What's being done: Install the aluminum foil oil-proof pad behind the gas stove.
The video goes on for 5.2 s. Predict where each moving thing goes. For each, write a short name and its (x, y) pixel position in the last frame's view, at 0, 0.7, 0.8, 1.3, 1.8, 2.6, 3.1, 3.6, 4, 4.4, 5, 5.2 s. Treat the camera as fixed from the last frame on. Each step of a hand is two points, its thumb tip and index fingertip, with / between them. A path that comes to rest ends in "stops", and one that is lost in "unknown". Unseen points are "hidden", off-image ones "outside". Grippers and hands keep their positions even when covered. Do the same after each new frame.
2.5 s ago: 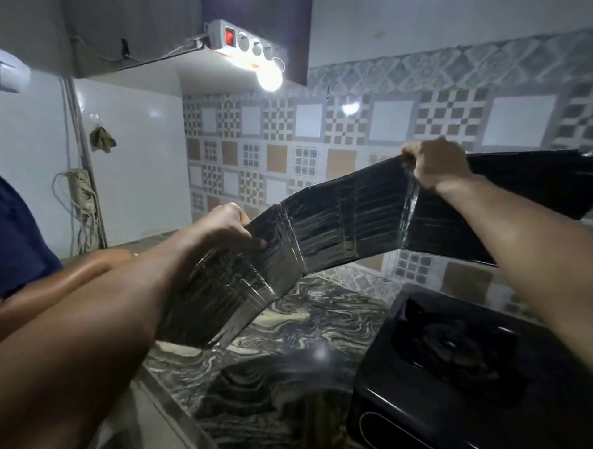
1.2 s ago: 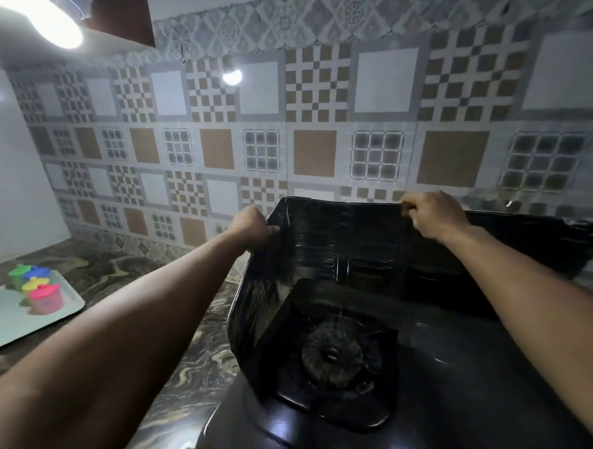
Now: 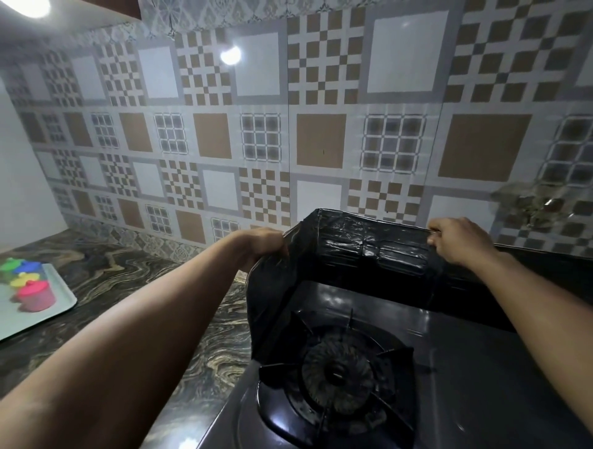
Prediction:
black foil splash guard: (385, 259) (389, 257) (389, 257) (398, 258) (406, 259) (401, 259) (400, 260) (396, 258) (392, 258) (389, 261) (391, 251) (394, 250)
right hand: (437, 239)/(440, 244) (453, 241)/(445, 242) (450, 242)/(448, 244) (471, 236)/(455, 232) (487, 249)/(470, 242) (476, 247)/(465, 231) (448, 228)/(430, 224) (425, 225)/(405, 212) (422, 224)/(403, 219) (369, 221)/(363, 205) (319, 217)/(304, 221) (314, 215)/(299, 219)

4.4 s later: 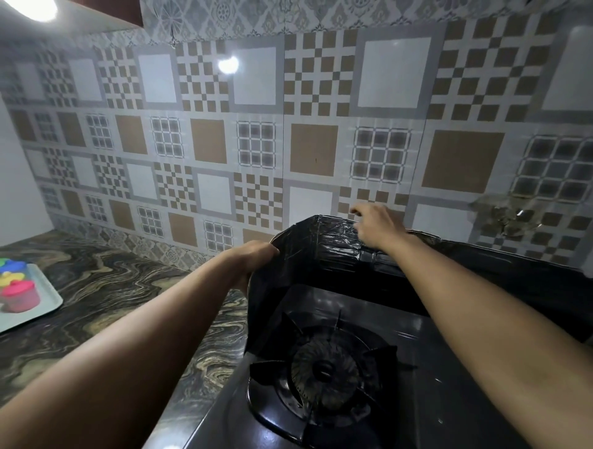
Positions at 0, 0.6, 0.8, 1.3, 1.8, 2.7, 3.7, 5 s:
black foil splash guard: (375, 264) (375, 254) (378, 253) (391, 267) (372, 273) (343, 258) (358, 263) (350, 281)
left hand: (277, 258)/(280, 271) (275, 268)/(282, 274) (280, 261)/(284, 274) (269, 242)/(270, 271) (225, 280)/(224, 293) (234, 280)/(237, 290) (264, 288)/(245, 295) (157, 382)/(161, 394)
right hand: (357, 227)/(352, 211) (310, 222)/(296, 225) (305, 220)/(292, 223) (326, 230)/(307, 208) (309, 251)/(304, 225) (288, 252)/(275, 206) (332, 226)/(325, 209) (288, 324)/(293, 297)

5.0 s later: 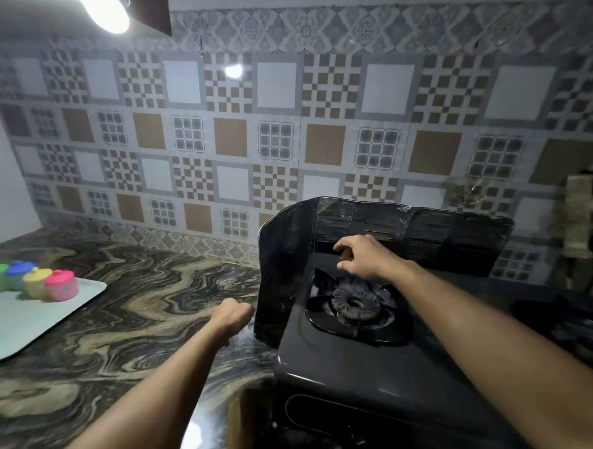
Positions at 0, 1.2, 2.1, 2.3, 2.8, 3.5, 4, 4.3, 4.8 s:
black foil splash guard: (378, 231) (367, 222) (378, 221) (379, 218) (379, 219) (381, 219) (380, 215) (386, 213) (388, 217)
left hand: (246, 314)/(247, 324) (278, 263)/(278, 270) (292, 269)/(294, 276) (290, 270)/(293, 276) (306, 272)/(298, 272) (291, 271)/(284, 268) (307, 278)/(300, 280) (296, 276)/(295, 287) (307, 278)/(297, 283)
right hand: (337, 265)/(334, 249) (298, 232)/(286, 186) (313, 201)/(310, 208) (314, 201)/(310, 208) (318, 201)/(309, 199) (319, 208)/(308, 194) (322, 213)/(303, 219) (314, 214)/(298, 218) (316, 218)/(296, 217)

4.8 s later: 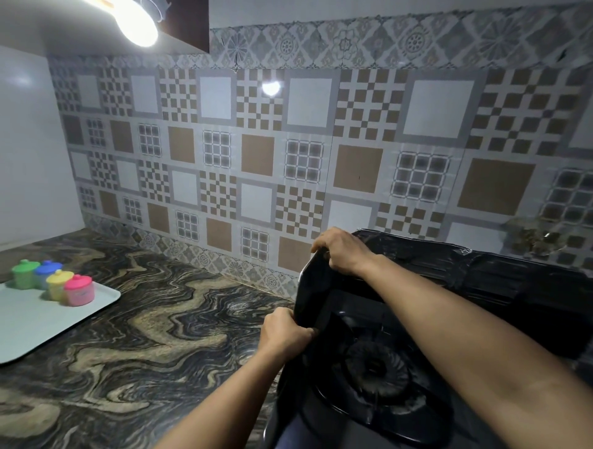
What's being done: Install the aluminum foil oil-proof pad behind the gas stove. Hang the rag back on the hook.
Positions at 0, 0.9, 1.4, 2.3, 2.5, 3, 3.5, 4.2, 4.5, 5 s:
brown rag: hidden hidden outside outside outside (186, 416) (214, 413) (301, 390) (356, 349) (535, 377)
left hand: (317, 328)/(305, 332) (314, 339)/(299, 340) (301, 349)/(286, 331) outside outside (183, 387)/(193, 374) (194, 368)/(225, 345) (251, 325)/(268, 312) (301, 290)/(319, 300) (491, 287)/(488, 278)
right hand: (337, 254)/(314, 249) (350, 252)/(323, 239) (347, 260)/(322, 245) (295, 404)/(286, 378) (278, 409)/(273, 384) (224, 376)/(223, 384) (241, 314)/(240, 324) (346, 278)/(347, 287) (476, 265)/(480, 279) outside

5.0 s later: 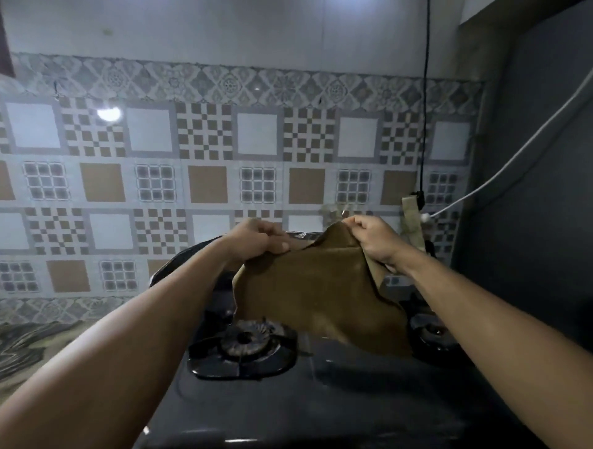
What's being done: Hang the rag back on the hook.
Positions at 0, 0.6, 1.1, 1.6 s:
brown rag: (317, 292) (378, 277) (344, 245) (339, 248)
left hand: (287, 247)/(288, 243) (336, 243)/(352, 243) (330, 227)/(332, 221) (330, 251)/(325, 238)
right hand: (344, 222)/(337, 233) (387, 248)/(378, 248) (356, 222)/(346, 223) (348, 229)/(340, 224)

